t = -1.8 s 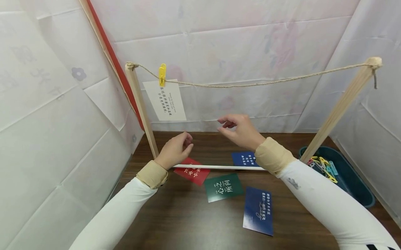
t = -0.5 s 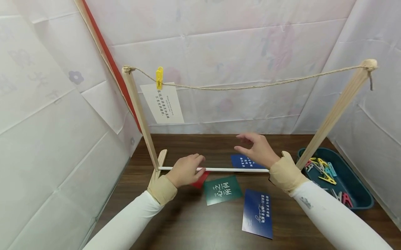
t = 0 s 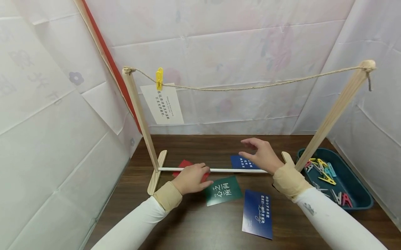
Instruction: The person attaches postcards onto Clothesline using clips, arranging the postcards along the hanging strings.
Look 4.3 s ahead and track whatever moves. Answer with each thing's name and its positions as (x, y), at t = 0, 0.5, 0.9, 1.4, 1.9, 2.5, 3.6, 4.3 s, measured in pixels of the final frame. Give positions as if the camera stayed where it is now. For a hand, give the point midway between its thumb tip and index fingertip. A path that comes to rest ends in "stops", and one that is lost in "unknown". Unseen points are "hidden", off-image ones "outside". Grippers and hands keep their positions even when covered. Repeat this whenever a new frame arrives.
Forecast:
left hand: (206, 179) (211, 189) (216, 194) (217, 195) (217, 194) (215, 196) (215, 187) (216, 189)
right hand: (236, 149) (241, 153) (244, 155) (250, 157) (257, 158) (266, 160) (286, 163) (300, 165)

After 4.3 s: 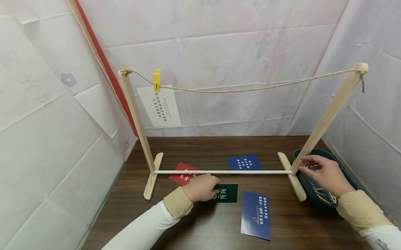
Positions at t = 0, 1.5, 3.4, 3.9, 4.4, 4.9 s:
dark green postcard: (219, 193) (221, 195) (221, 194) (221, 187) (220, 179) (215, 168)
left hand: (214, 191) (213, 195) (212, 195) (211, 189) (211, 179) (208, 170)
right hand: (297, 165) (311, 167) unknown

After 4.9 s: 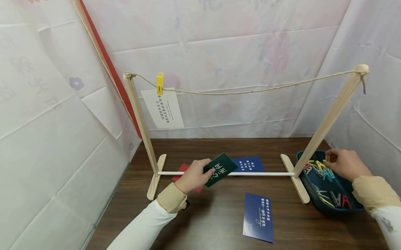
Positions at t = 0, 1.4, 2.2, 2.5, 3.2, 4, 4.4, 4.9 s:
dark green postcard: (217, 169) (208, 153) (204, 146) (202, 143) (202, 136) (201, 130) (198, 126) (198, 124)
yellow plastic clip: (326, 159) (322, 153) (309, 150) (301, 150) (287, 148) (272, 144) (265, 141) (260, 137)
left hand: (210, 171) (200, 155) (196, 146) (193, 142) (193, 135) (193, 130) (190, 125) (190, 123)
right hand: (324, 160) (318, 154) (306, 151) (299, 152) (284, 149) (270, 145) (263, 143) (258, 139)

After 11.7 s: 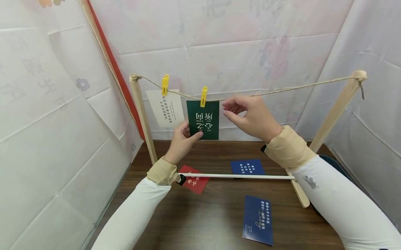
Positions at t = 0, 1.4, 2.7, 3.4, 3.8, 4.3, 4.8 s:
left hand: (196, 127) (196, 146) (199, 166) (200, 175) (202, 180) (199, 187) (196, 189)
right hand: (218, 110) (241, 133) (264, 148) (277, 154) (284, 158) (290, 162) (294, 166)

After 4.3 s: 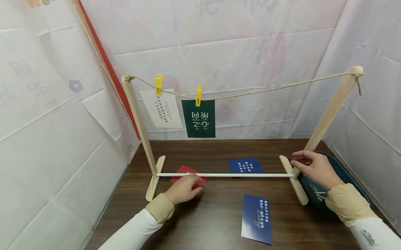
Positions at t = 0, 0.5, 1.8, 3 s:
red postcard: (190, 178) (190, 178) (196, 192) (203, 199)
left hand: (197, 187) (194, 189) (202, 206) (202, 201)
right hand: (288, 159) (292, 164) (302, 167) (312, 167)

